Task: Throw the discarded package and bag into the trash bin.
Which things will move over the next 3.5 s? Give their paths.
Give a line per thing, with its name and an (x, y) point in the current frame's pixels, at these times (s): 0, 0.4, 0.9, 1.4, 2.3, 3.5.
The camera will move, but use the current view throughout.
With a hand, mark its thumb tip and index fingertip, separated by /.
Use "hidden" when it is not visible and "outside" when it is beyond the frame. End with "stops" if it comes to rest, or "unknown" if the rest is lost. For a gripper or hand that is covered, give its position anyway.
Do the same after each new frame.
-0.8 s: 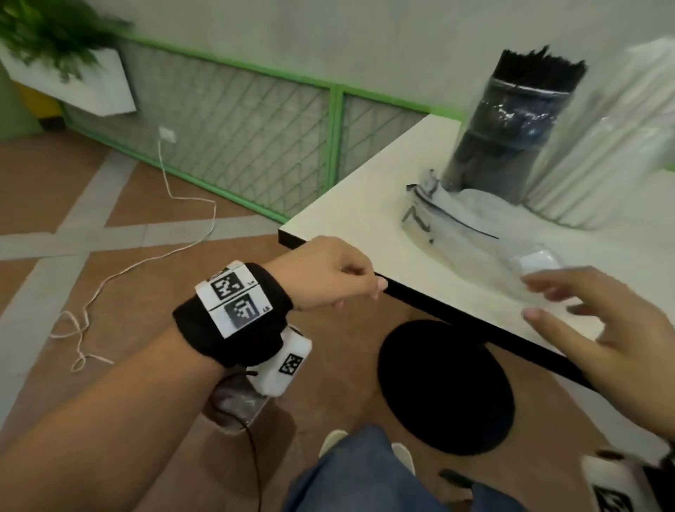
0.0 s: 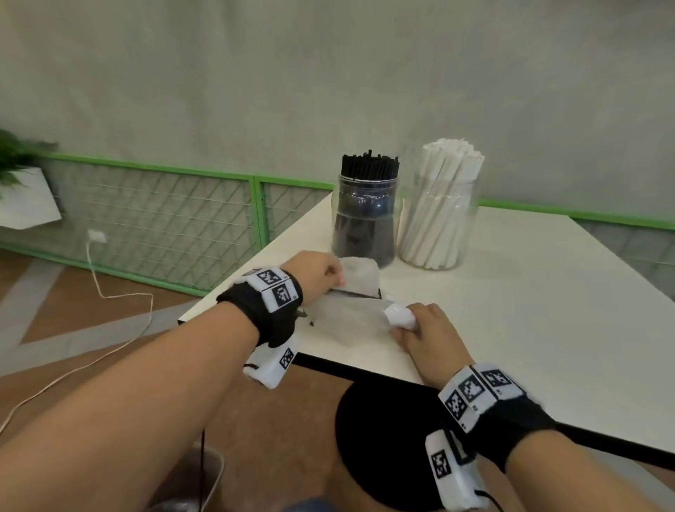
translucent white plastic bag with dark lettering: (353, 306) (354, 308) (330, 268) (376, 279) (332, 277) (350, 296)
left hand: (343, 276)/(338, 278) (357, 283)/(348, 280) (262, 183)/(260, 179) (306, 274)/(317, 275) (217, 267)/(221, 262) (310, 280)/(321, 251)
right hand: (394, 328)/(398, 316) (404, 324)/(400, 321) (440, 300)/(430, 303) (398, 318)/(423, 256) (448, 248)/(437, 246) (358, 310)/(359, 299)

